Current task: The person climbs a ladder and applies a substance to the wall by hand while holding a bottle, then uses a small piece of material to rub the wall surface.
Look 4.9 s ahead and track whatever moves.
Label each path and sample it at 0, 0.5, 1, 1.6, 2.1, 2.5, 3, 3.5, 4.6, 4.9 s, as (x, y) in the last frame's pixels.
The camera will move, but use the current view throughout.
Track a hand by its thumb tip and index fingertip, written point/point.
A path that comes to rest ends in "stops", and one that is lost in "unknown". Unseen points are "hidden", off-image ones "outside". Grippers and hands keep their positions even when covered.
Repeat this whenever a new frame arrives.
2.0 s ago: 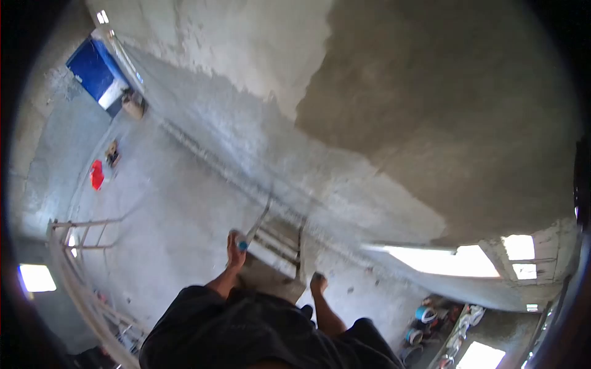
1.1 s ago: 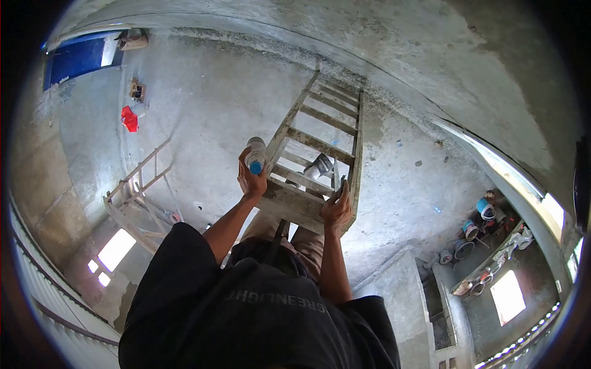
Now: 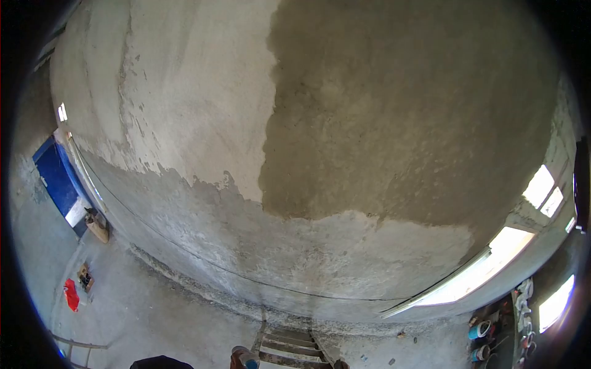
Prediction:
clear plastic bottle with blue cap: (246, 359) (253, 360) (239, 354) (255, 341) (255, 329) (278, 316) (214, 255) (240, 248) (227, 263) (234, 266)
small cement-stained sponge pad: (341, 364) outside (328, 366) (308, 331) (305, 337) (321, 315) (353, 6) (346, 19) (346, 9) outside
left hand: (255, 352)/(244, 342) (261, 363)/(248, 351) (251, 353)/(236, 344) (281, 352)/(278, 331) (279, 334)/(277, 333) (289, 327)/(282, 308) (227, 244)/(222, 229) (256, 245)/(253, 228) (245, 262)/(238, 246) (252, 264)/(246, 248)
right hand: outside/(341, 362) outside/(334, 368) (331, 366)/(334, 359) (311, 327)/(307, 322) (308, 334)/(303, 328) (319, 310)/(313, 306) (359, 21)/outside (358, 35)/(337, 12) (348, 24)/outside (360, 11)/outside

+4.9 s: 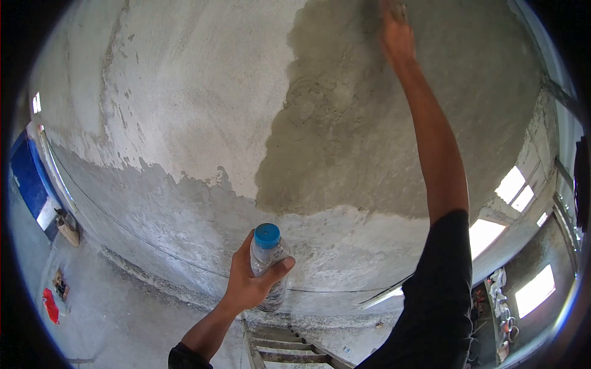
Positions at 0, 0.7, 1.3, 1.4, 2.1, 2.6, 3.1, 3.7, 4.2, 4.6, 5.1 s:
clear plastic bottle with blue cap: (269, 266) (267, 270) (270, 275) (273, 275) (264, 280) (268, 286) (265, 291) (257, 292) (257, 293) stops
small cement-stained sponge pad: (394, 12) (370, 31) (376, 17) (380, 16) (348, 15) (372, 18) (389, 22) (399, 14) (375, 18) (334, 21) (353, 19)
left hand: (291, 261)/(277, 245) (289, 264)/(275, 248) (291, 268)/(276, 253) (294, 268)/(280, 251) (288, 274)/(273, 259) (289, 280)/(276, 265) (287, 287)/(274, 271) (280, 289)/(266, 272) stops
right hand: (382, 26)/outside (364, 44)/(361, 18) (374, 34)/(373, 8) (377, 29)/(376, 3) (346, 37)/(337, 9) (359, 31)/(371, 6) (379, 30)/(394, 11) (390, 21)/(401, 5) (361, 30)/(365, 3) (332, 34)/(329, 10) (350, 33)/(353, 6)

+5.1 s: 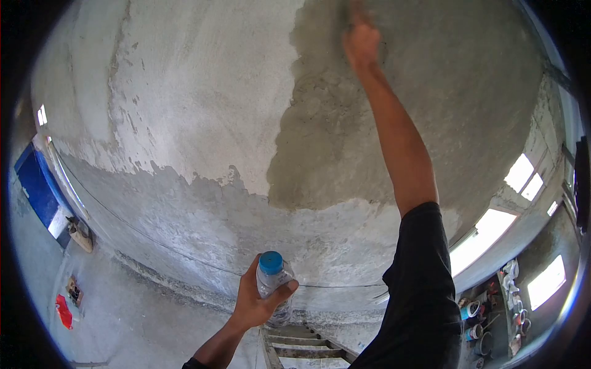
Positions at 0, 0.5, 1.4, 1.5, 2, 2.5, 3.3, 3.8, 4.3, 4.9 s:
clear plastic bottle with blue cap: (274, 287) (281, 291) (283, 291) (284, 291) (287, 290) (293, 295) (286, 291) (289, 294) (294, 295) (293, 296)
small cement-stained sponge pad: (352, 15) (386, 14) (328, 28) (357, 14) (338, 46) (365, 73) (348, 29) (355, 18) (381, 15) (354, 33)
right hand: (350, 29)/(351, 2) (380, 26)/(379, 24) (328, 42)/(321, 17) (356, 25)/outside (327, 45)/(327, 32) (352, 59)/(354, 62) (347, 38)/(346, 20) (354, 32)/(354, 8) (372, 27)/(373, 6) (357, 45)/(352, 22)

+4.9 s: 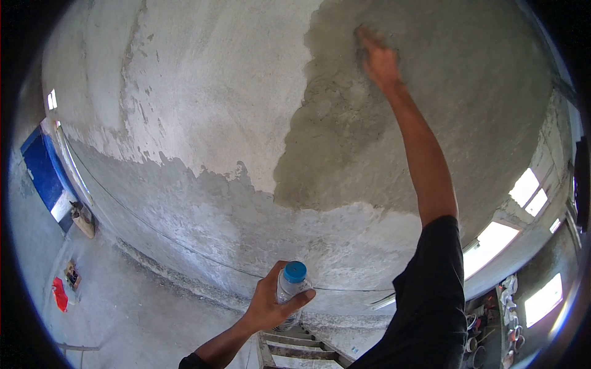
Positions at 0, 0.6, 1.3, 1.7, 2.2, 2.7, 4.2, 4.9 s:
clear plastic bottle with blue cap: (292, 293) (296, 293) (295, 295) (303, 294) (300, 298) (301, 338) (305, 318) (318, 294)
small cement-stained sponge pad: (368, 38) (351, 50) (423, 29) (405, 33) (346, 178) (325, 344) (361, 328) (411, 43)
left hand: (313, 293)/(300, 273) (316, 291)/(304, 275) (315, 294)/(302, 278) (323, 294)/(311, 278) (320, 294)/(305, 279) (317, 349)/(296, 326) (321, 323)/(305, 312) (331, 293)/(315, 288)
right hand: (370, 50)/(366, 27) (354, 67)/(343, 44) (412, 35)/(420, 16) (405, 45)/(403, 20) (335, 180)/(334, 163) (324, 338)/(323, 335) (357, 326)/(357, 329) (406, 53)/(411, 33)

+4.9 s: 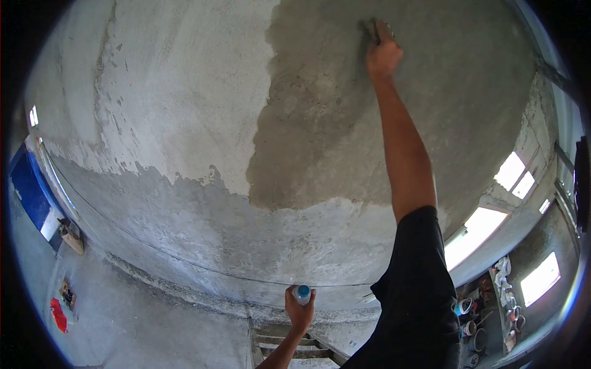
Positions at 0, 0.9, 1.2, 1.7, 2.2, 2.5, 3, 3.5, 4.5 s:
small cement-stained sponge pad: (380, 30) (374, 29) (344, 64) (349, 64) (355, 55) (359, 54) (356, 64) (348, 75) (362, 53)
left hand: (315, 292)/(298, 288) (325, 294)/(309, 287) (325, 295)/(308, 287) (317, 293)/(302, 286) (319, 293)/(302, 286) (319, 292)/(302, 284) (321, 292)/(304, 286) (322, 292)/(306, 285) (325, 294)/(309, 286)
right hand: (375, 41)/(378, 20) (377, 38)/(372, 17) (349, 77)/(338, 55) (357, 77)/(344, 56) (356, 67)/(352, 45) (360, 63)/(356, 44) (355, 76)/(351, 55) (353, 85)/(346, 65) (367, 65)/(362, 46)

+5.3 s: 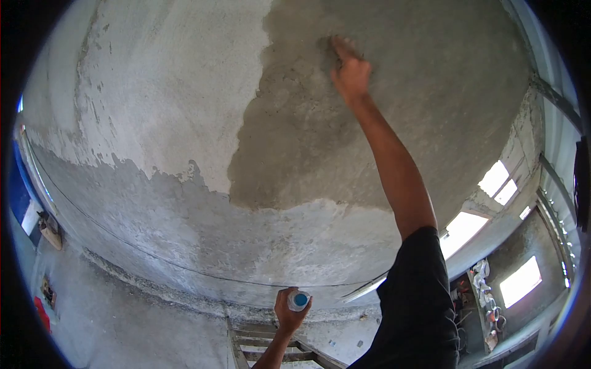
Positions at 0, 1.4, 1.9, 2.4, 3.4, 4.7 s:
small cement-stained sponge pad: (338, 48) (332, 48) (353, 45) (381, 37) (324, 42) (367, 32)
right hand: (339, 59)/(336, 37) (342, 55)/(339, 35) (349, 56)/(349, 34) (368, 47)/(371, 28) (334, 53)/(323, 32) (364, 46)/(361, 23)

